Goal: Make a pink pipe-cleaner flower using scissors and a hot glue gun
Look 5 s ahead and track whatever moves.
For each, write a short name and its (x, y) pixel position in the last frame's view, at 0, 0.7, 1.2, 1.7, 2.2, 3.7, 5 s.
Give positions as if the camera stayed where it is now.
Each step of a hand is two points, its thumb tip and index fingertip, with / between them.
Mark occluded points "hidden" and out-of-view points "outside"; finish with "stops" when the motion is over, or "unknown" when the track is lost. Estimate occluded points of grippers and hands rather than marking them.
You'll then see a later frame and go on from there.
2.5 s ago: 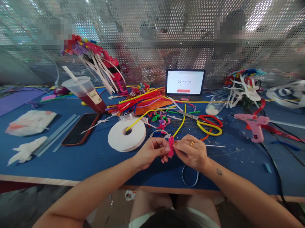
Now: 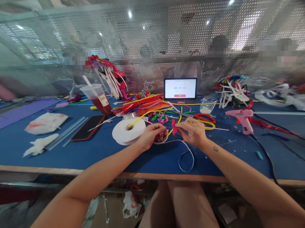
pink pipe-cleaner flower on white stem: (174, 128) (172, 131) (177, 124) (177, 122) (177, 122) (172, 129) (175, 119)
left hand: (167, 128)/(165, 132) (165, 128)/(162, 134) (155, 117)/(155, 116) (158, 124)/(159, 124) (159, 124)/(158, 122) (170, 128)/(172, 128) (170, 126)/(170, 126)
right hand: (177, 127)/(174, 127) (178, 130)/(173, 133) (181, 122)/(179, 123) (181, 122)/(180, 123) (180, 123)/(177, 122) (174, 129)/(176, 134) (179, 123)/(175, 120)

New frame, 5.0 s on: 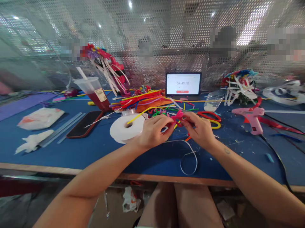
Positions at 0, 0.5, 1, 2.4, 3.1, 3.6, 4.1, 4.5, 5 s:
left hand: (173, 125)/(173, 124) (173, 123)/(172, 125) (172, 125)/(171, 127) (173, 129)/(176, 127) (173, 127)/(175, 129) (173, 127)/(176, 129) (174, 127)/(175, 129) (174, 127)/(176, 130) (174, 127)/(176, 127)
right hand: (183, 121)/(179, 117) (182, 123)/(176, 120) (181, 124)/(176, 121) (180, 123)/(183, 132) (178, 127)/(176, 129) (178, 127)/(179, 130) (178, 127)/(177, 129) (179, 126)/(181, 133) (181, 123)/(179, 126)

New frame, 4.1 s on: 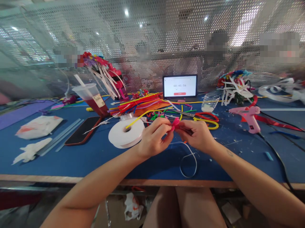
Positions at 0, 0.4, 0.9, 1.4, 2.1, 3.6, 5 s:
pink pipe-cleaner flower on white stem: (176, 123) (176, 123) (177, 124) (177, 122) (177, 123) (185, 126) (183, 128)
left hand: (171, 130)/(173, 132) (171, 130)/(174, 133) (171, 130)/(173, 130) (171, 130)/(171, 131) (172, 131)/(175, 133) (168, 124)/(173, 123) (184, 135)/(179, 137)
right hand: (175, 130)/(175, 132) (176, 129)/(179, 136) (179, 125)/(177, 128) (178, 125)/(181, 134) (178, 126)/(181, 135) (184, 127)/(184, 134) (184, 128)/(185, 136)

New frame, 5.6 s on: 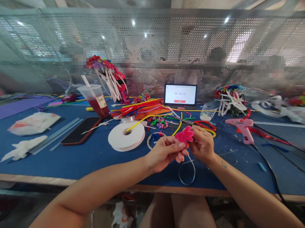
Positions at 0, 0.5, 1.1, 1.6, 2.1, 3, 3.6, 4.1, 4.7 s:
pink pipe-cleaner flower on white stem: (186, 135) (184, 136) (184, 135) (180, 137) (180, 138) (185, 133) (182, 131) (181, 131) (183, 133)
left hand: (186, 143)/(184, 149) (187, 146)/(186, 149) (187, 141)/(188, 148) (188, 143)/(186, 154) (188, 144)/(183, 155) (188, 150)/(178, 156) (182, 141)/(181, 138) (178, 142)/(181, 148) (184, 151)/(182, 142)
right hand: (189, 134)/(186, 141) (186, 137)/(187, 145) (187, 136)/(181, 135) (184, 138)/(178, 136) (185, 138)/(180, 136) (187, 132)/(187, 138) (183, 132)/(181, 136) (182, 133)/(179, 136) (185, 134)/(185, 141)

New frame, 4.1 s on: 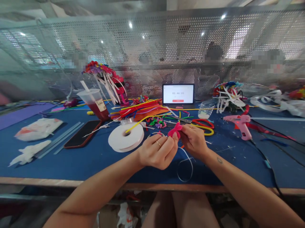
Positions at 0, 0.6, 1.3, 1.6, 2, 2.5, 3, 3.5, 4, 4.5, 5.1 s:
pink pipe-cleaner flower on white stem: (177, 130) (179, 132) (182, 151) (185, 156) (185, 159) (186, 159) (181, 160) (183, 160) (179, 153) stops
left hand: (173, 141)/(177, 146) (179, 149)/(177, 141) (177, 147)/(184, 141) (180, 154)/(183, 150) (181, 154)/(183, 151) (179, 157)/(184, 147) (185, 160)/(185, 159) (184, 152)/(184, 154) (185, 157)/(185, 154) (182, 149)/(180, 150) (181, 149)/(181, 149)
right hand: (178, 132)/(176, 135) (180, 133)/(181, 139) (180, 151)/(183, 159) (181, 155)/(186, 164) (183, 158)/(186, 166) (183, 157)/(185, 164) (179, 158)/(181, 165) (180, 159)/(185, 165) (178, 155)/(178, 160) (179, 148)/(181, 156) (178, 150)/(179, 156)

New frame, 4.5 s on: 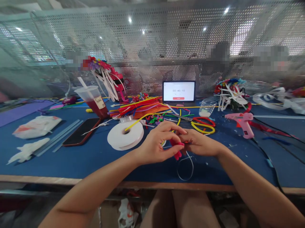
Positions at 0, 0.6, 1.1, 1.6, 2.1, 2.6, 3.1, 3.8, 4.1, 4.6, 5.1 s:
pink pipe-cleaner flower on white stem: (178, 150) (178, 150) (179, 141) (188, 131) (181, 124) (175, 127) (175, 120) hidden hidden hidden hidden
small pink pipe-cleaner petal piece: hidden hidden hidden (182, 136) (175, 125) (172, 130) (184, 145) (172, 130) stops
pink hot glue gun: (242, 120) (242, 120) (242, 120) (242, 120) (242, 120) (242, 120) (242, 120) (242, 120) (241, 120) (248, 113) (209, 130)
left hand: (183, 147)/(181, 149) (181, 148)/(181, 147) (179, 144)/(181, 128) (175, 131)/(178, 136) (174, 131)/(177, 135) (176, 131)/(175, 134) (185, 148)/(181, 149) (174, 129)/(172, 129) stops
right hand: (179, 147)/(181, 155) (178, 149)/(179, 155) (177, 142)/(178, 148) (188, 129)/(185, 136) (182, 124)/(180, 126) (179, 128)/(176, 127) (182, 124)/(175, 124) (201, 128)/(199, 130) (240, 133)/(250, 135) (235, 120)/(230, 120) (201, 138)/(201, 138)

